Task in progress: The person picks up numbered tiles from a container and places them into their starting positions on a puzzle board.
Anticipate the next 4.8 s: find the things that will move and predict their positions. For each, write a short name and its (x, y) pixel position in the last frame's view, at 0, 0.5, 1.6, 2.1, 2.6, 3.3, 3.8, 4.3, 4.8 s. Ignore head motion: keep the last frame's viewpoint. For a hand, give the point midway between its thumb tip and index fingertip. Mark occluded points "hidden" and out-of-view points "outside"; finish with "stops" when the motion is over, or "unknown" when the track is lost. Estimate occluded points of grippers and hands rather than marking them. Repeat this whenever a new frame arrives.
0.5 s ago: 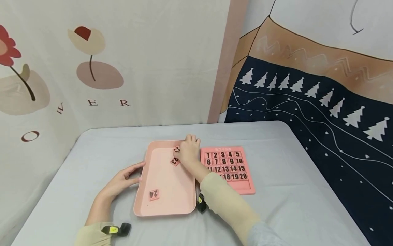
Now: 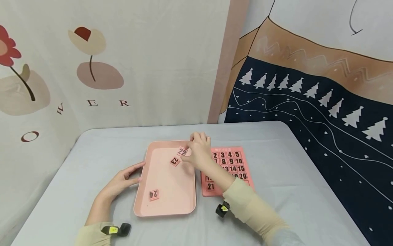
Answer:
pink number 22 tile: (182, 152) (205, 169) (219, 186) (219, 186) hidden hidden hidden (219, 186) (219, 186)
pink number 23 tile: (175, 161) (175, 161) (175, 161) (175, 161) (175, 161) (175, 161) (174, 162) (178, 159) (197, 166)
right hand: (177, 155) (201, 172) (215, 187) (212, 184) (184, 176) (170, 163) (169, 165) (174, 160) (193, 167)

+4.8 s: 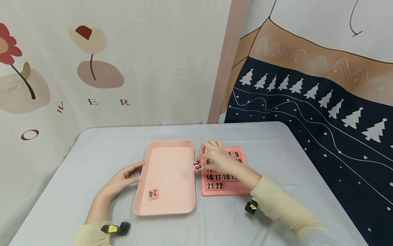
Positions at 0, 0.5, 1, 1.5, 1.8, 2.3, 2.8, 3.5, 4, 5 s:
pink number 23 tile: (197, 165) (216, 176) (228, 183) stops
right hand: (192, 167) (211, 176) (222, 184) (222, 185) (222, 185) (220, 184) (196, 178) (157, 188) (149, 191) (148, 193)

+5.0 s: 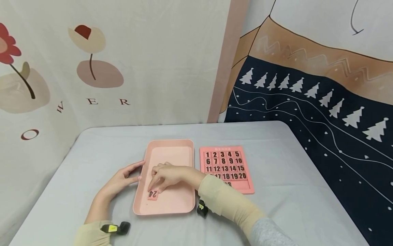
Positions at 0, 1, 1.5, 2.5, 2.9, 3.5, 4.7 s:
pink number 24 tile: (153, 195) (169, 181) (192, 176) (233, 176) (238, 183) (237, 184) (236, 185)
right hand: (148, 193) (165, 182) (189, 178) (230, 181) (235, 189) stops

